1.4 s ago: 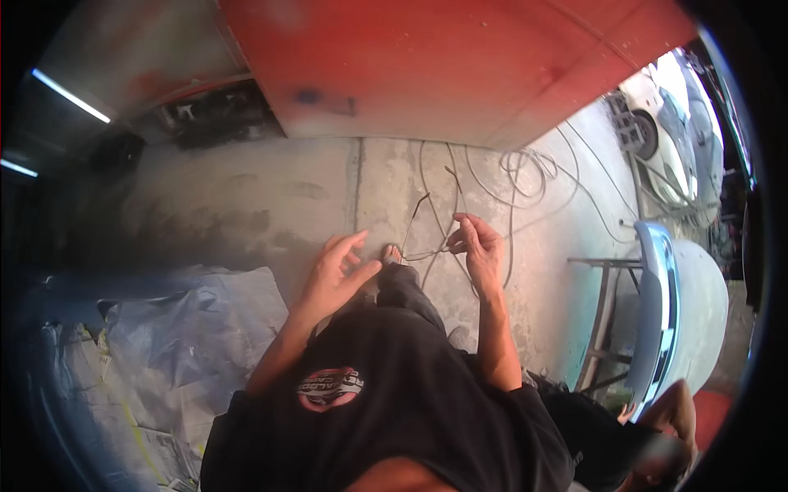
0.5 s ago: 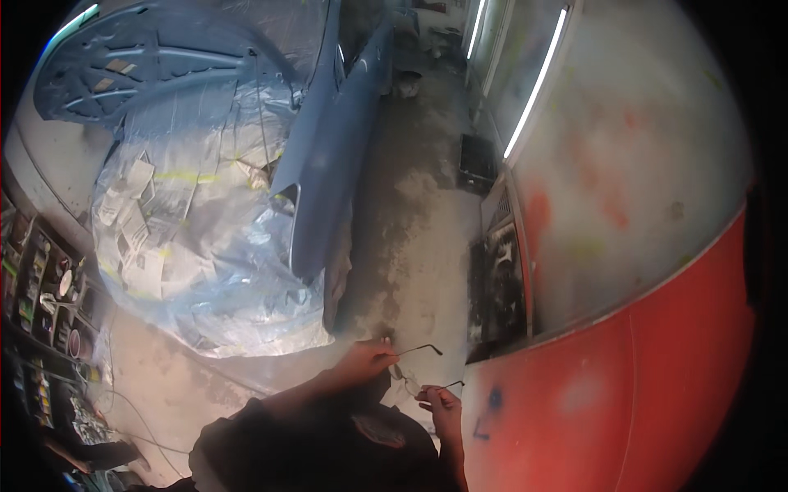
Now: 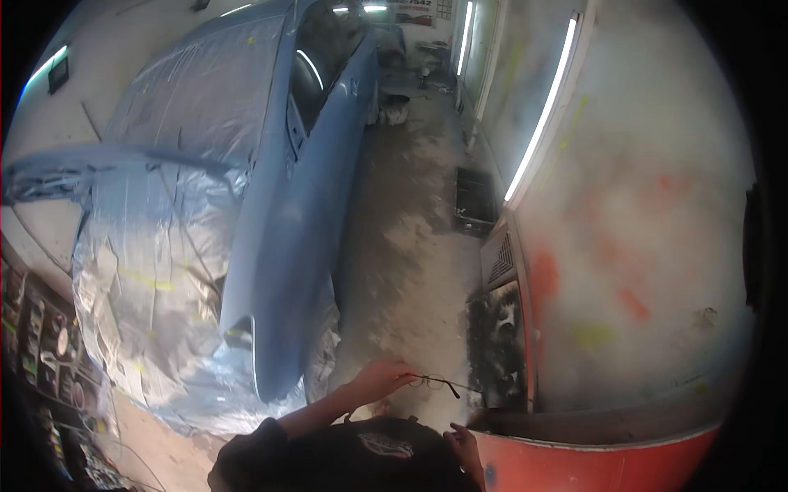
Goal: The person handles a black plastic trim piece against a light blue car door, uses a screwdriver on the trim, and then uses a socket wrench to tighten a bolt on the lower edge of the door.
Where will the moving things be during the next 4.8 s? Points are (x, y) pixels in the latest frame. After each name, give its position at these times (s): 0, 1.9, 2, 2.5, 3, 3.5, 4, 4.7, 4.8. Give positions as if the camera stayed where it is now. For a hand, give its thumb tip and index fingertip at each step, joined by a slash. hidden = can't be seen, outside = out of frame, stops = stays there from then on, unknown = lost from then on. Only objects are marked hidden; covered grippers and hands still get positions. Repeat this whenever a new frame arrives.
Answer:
thin-framed eyeglasses: (425, 383) (400, 104) (402, 99) (412, 95) (439, 77) (431, 63) (427, 38) hidden hidden
left hand: (412, 379)/(413, 375) (391, 105)/(389, 107) (399, 98)/(397, 100) (403, 92)/(402, 93) (432, 69)/(431, 71) (424, 61)/(424, 63) (420, 38)/(420, 39) (422, 23)/(420, 22) (421, 23)/(420, 22)
right hand: (446, 435)/(452, 427) (417, 104)/(408, 105) (414, 103)/(404, 104) (421, 97)/(418, 99) (448, 82)/(447, 82) (441, 64)/(440, 65) (434, 37)/(434, 37) (434, 18)/(433, 19) (433, 18)/(432, 18)

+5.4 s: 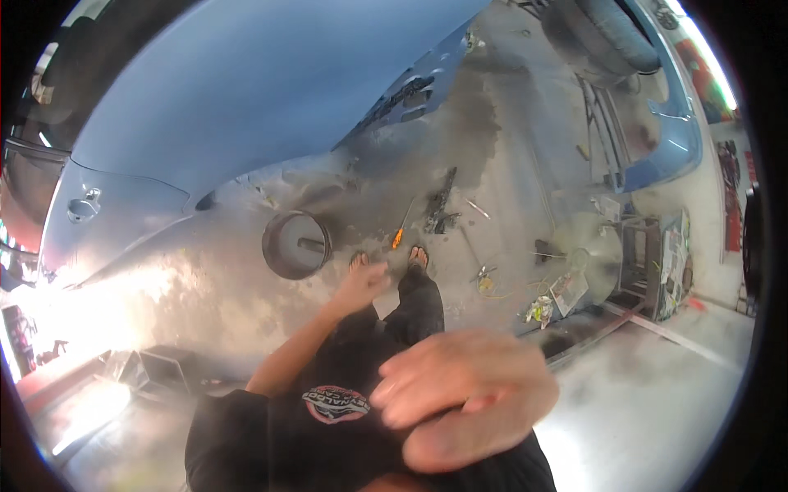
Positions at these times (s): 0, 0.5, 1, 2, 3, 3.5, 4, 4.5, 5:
long black plastic trim bracket: (392, 106) (392, 106) (402, 98) (382, 82) (382, 89) (372, 88) (358, 89) (349, 94) (362, 93)
left hand: (388, 284)/(387, 267) (394, 366)/(395, 363) (368, 178)/(363, 171) (360, 121)/(350, 125) (364, 119)/(355, 122) (349, 125)/(342, 124) (350, 124)/(343, 128) (341, 121)/(332, 122) (365, 105)/(343, 83)
right hand: (440, 469)/(427, 457) (488, 159)/(474, 136) (416, 97)/(419, 86) (400, 69)/(397, 58) (382, 95)/(379, 87) (364, 113)/(360, 107) (361, 119)/(365, 119) stops

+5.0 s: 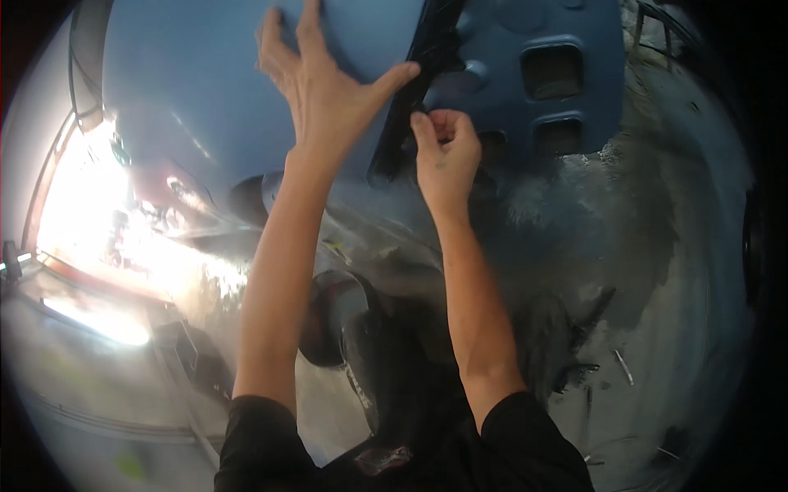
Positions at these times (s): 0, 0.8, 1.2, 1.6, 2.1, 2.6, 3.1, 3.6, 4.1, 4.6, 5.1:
long black plastic trim bracket: (422, 68) (417, 26) (402, 20) (397, 21) (399, 22) (359, 29) (410, 13) (412, 20) (407, 26) (421, 27) (396, 31)
left hand: (410, 72)/outside (395, 86)/(293, 2) (403, 87)/(285, 5) (390, 87)/(282, 8) (400, 77)/(278, 13) (388, 66)/(266, 14) (398, 69)/(264, 21) (401, 75)/(269, 25) (396, 76)/(275, 26) (402, 77)/(288, 27) (392, 64)/(278, 25)
right hand: (419, 114)/(433, 119) (437, 69)/(453, 52) (428, 69)/(440, 51) (427, 62)/(452, 70) (432, 52)/(453, 69) (497, 7)/(506, 3) outside outside outside outside outside

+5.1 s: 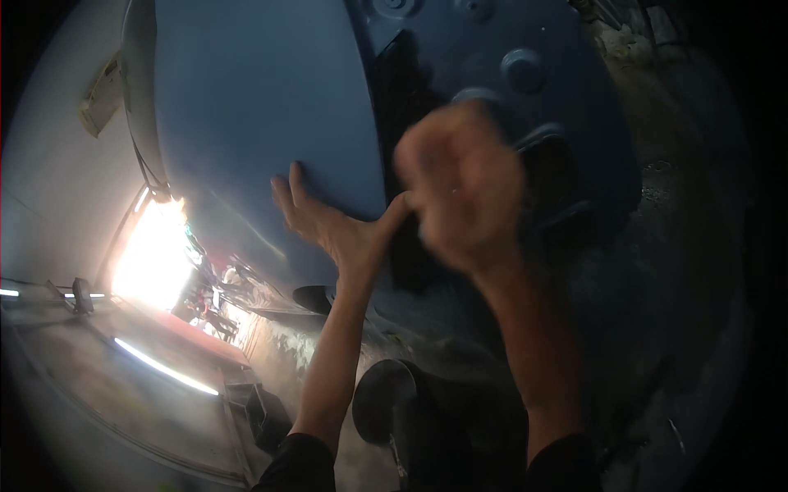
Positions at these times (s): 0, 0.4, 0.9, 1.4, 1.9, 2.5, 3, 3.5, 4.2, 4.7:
long black plastic trim bracket: (396, 154) (431, 111) (421, 117) (412, 168) (401, 188) (416, 212) (424, 208) (448, 193) (443, 197) (404, 185)
left hand: (400, 190)/(290, 169) (429, 193)/(308, 158) (437, 185)/(309, 150) (425, 222)/(315, 163) (426, 224)/(311, 162) (428, 265)/(329, 244) (423, 268)/(339, 244) (421, 272)/(425, 264) (418, 259)/(416, 251) (403, 264)/(323, 229)
right hand: (379, 137)/(415, 142) (355, 193)/(385, 176) (314, 20)/outside (448, 338)/(486, 44) (436, 258)/(393, 60) (357, 447)/(326, 349) (473, 307)/(491, 230) (436, 229)/(458, 235) (430, 235)/(459, 240) (509, 341)/(514, 341)

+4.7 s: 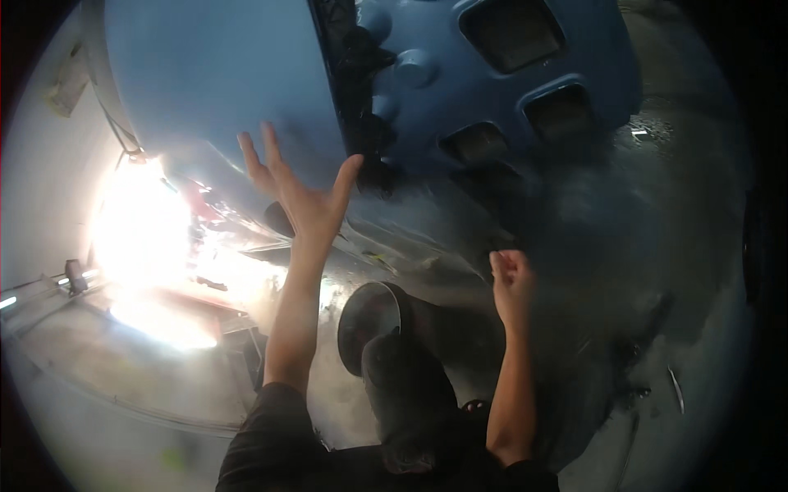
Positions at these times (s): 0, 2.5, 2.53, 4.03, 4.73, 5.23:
long black plastic trim bracket: (351, 74) (438, 63) (439, 60) (481, 38) (424, 22) (393, 31)
left hand: (358, 159)/(265, 126) (354, 135)/(253, 90) (354, 135)/(253, 90) (393, 152)/(280, 129) (375, 112)/(256, 125) (364, 130)/(262, 132)
right hand: (491, 256)/(497, 257) (374, 121)/(413, 118) (375, 121)/(415, 119) (412, 52)/(467, 23) (615, 323)/(619, 324) (589, 334)/(597, 331)

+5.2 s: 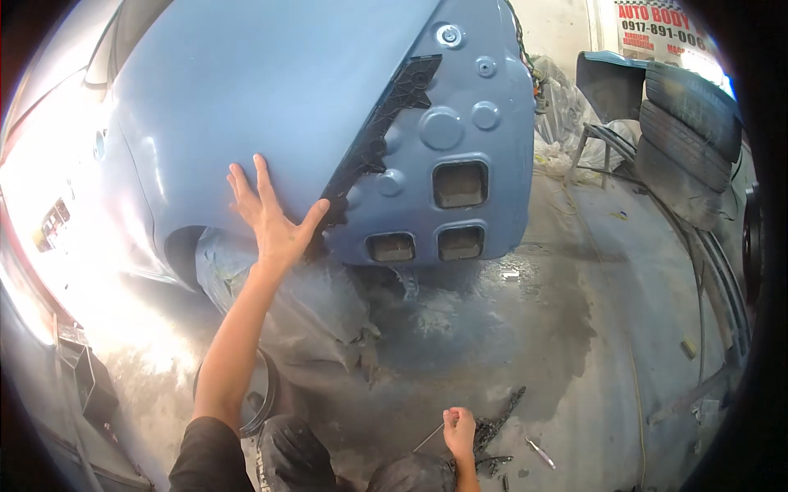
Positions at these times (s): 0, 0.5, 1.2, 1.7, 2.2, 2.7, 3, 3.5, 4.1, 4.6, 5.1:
long black plastic trim bracket: (369, 141) (364, 156) (396, 178) (412, 184) (389, 193) (367, 203) (376, 197) (376, 195) (360, 191) stops
left hand: (323, 204)/(250, 160) (309, 267)/(299, 258) (314, 254)/(324, 240) (316, 259)/(326, 243) (318, 259)/(326, 246) (313, 256)/(317, 242) (311, 252)/(319, 242) (309, 250)/(318, 241) (293, 241)/(312, 244) stops
right hand: (444, 413)/(452, 411) (473, 409)/(469, 408) (425, 248)/(450, 230) (380, 167)/(425, 162) (421, 221)/(454, 214) (475, 431)/(485, 433) (440, 442)/(452, 443) (462, 442)/(475, 441) (438, 465)/(448, 465) (442, 468)/(451, 467) (447, 466)/(457, 464)

